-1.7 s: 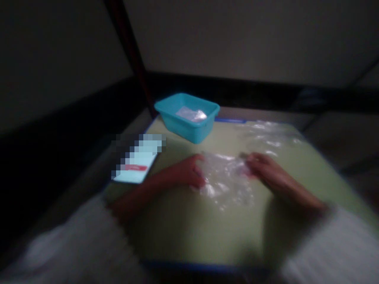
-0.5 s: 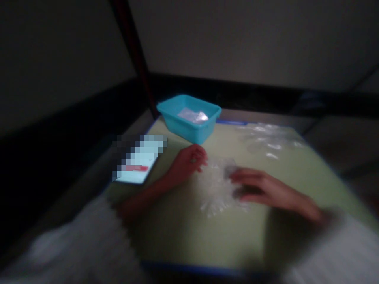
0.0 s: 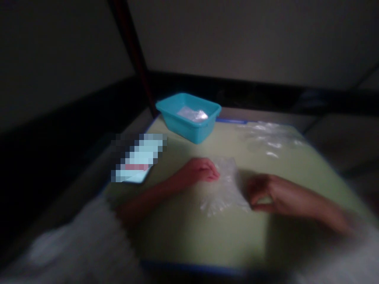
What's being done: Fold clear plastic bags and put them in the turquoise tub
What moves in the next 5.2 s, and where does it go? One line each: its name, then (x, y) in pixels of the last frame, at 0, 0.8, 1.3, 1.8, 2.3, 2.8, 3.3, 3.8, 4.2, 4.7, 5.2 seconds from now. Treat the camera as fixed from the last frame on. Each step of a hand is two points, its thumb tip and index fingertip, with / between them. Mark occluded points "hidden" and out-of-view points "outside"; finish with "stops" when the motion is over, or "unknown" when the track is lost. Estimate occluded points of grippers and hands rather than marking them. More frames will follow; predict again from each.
clear plastic bag: (223, 188) (221, 187) (221, 185) (220, 186) (219, 177) (222, 167) (219, 168) (219, 168) (217, 168) (223, 167) (226, 167)
left hand: (216, 175)/(217, 176) (215, 175)/(215, 175) (215, 175)/(214, 175) (216, 175)/(215, 174) (214, 173)/(213, 173) (203, 166)/(203, 167) (200, 165)/(200, 159) (202, 166)/(202, 158) (202, 166)/(202, 158) (219, 169)/(221, 158) (232, 181)/(223, 161)
right hand: (252, 209)/(256, 216) (252, 206)/(255, 218) (252, 206)/(254, 215) (251, 199)/(243, 200) (248, 191)/(238, 189) (242, 170)/(247, 173) (239, 165)/(243, 158) (242, 163)/(241, 160) (228, 175)/(225, 157) stops

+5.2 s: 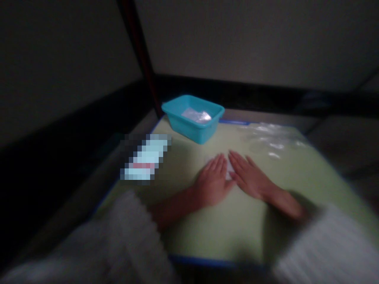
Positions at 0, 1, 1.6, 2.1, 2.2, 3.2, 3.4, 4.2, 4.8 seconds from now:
clear plastic bag: (229, 167) (227, 170) (225, 175) (227, 177) (227, 176) (220, 168) (221, 169) (224, 174) (227, 173)
left hand: (235, 180)/(226, 161) (205, 182)/(216, 158) (222, 186)/(223, 167) (226, 194)/(227, 173) (226, 194)/(227, 173) (228, 209)/(239, 187) (228, 209)/(240, 187) (216, 183)/(215, 161) (224, 199)/(223, 186)
right hand: (231, 174)/(228, 158) (247, 160)/(241, 157) (246, 188)/(244, 189) (244, 204)/(243, 205) (244, 208)/(240, 205) (246, 205)/(239, 196) (251, 198)/(240, 191) (245, 189)/(243, 192) (243, 193)/(240, 195)

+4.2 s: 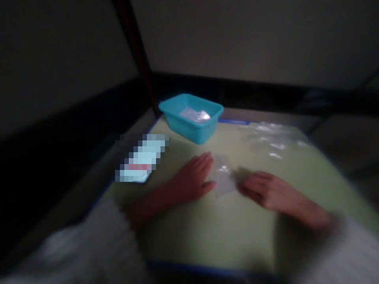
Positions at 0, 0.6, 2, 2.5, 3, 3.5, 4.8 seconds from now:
clear plastic bag: (223, 175) (226, 174) (226, 168) (221, 167) (225, 173) (226, 172) (230, 167)
left hand: (214, 185)/(214, 162) (223, 201)/(222, 188) (218, 166)/(217, 170) (218, 165)/(218, 167) (223, 179)/(230, 161) (223, 187)/(227, 166) (220, 178)/(224, 164)
right hand: (245, 191)/(243, 194) (242, 195)/(239, 198) (236, 175)/(234, 164) (222, 194)/(221, 167) (225, 193)/(226, 161) (225, 194)/(225, 163) (242, 176)/(236, 177)

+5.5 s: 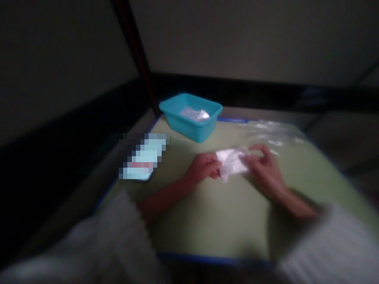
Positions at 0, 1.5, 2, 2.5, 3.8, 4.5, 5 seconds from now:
clear plastic bag: (232, 162) (228, 161) (228, 162) (244, 132) (231, 143) (225, 149) (223, 151)
turquoise plastic tub: (191, 118) (191, 118) (191, 118) (200, 123) (242, 160) (246, 168) (246, 169)
left hand: (224, 165)/(221, 168) (224, 160)/(222, 166) (185, 118)/(185, 127) (188, 124)/(186, 127) (211, 157)/(212, 157) (213, 161)/(213, 162) (211, 162)/(215, 161)
right hand: (244, 157)/(250, 150) (234, 168)/(232, 156) (235, 166)/(233, 156) (249, 142)/(251, 126) (249, 133)/(246, 140) (241, 151)/(229, 154) (238, 158)/(228, 164)

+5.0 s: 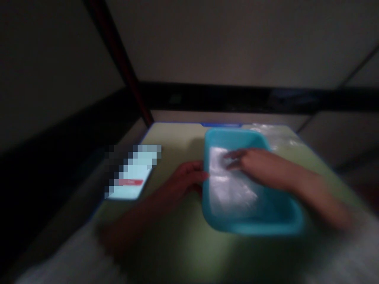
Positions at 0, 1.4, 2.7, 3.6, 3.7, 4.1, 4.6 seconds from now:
clear plastic bag: (222, 162) (186, 128) stops
turquoise plastic tub: (248, 182) (188, 134) stops
clear plastic bag: hidden (268, 140) (240, 184) (239, 190) (238, 191) (239, 196) (238, 196)
left hand: (211, 177)/(214, 175) (175, 135)/(172, 139) (212, 166)/(208, 169) (207, 182)/(207, 164) (203, 177)/(207, 161) (228, 217)/(226, 222) (221, 225)/(215, 228)
right hand: (238, 167)/(227, 175) (274, 148)/(267, 138) (248, 164)/(242, 168) (254, 171)/(254, 146) (256, 163)/(257, 143) (233, 185)/(221, 183) (238, 173)/(234, 161)

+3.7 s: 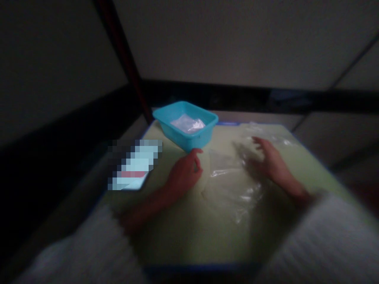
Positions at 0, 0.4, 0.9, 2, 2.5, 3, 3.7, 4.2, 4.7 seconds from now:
clear plastic bag: (232, 184) (233, 189) (233, 190) (218, 210) (224, 210) (223, 204) (226, 187) stops
left hand: (200, 171)/(204, 156) (222, 207)/(220, 211) (214, 213)/(209, 216) (200, 155)/(204, 147) (221, 193)/(221, 173) (225, 193)/(226, 170) (205, 180)/(208, 159) (215, 176)/(218, 160) (217, 200)/(220, 167)
right hand: (251, 158)/(252, 139) (228, 178)/(217, 177) (233, 168)/(230, 157) (208, 227)/(197, 200) (226, 172)/(214, 163) (222, 169)/(218, 156) (231, 157)/(228, 146) (233, 182)/(227, 154) (247, 227)/(225, 170)

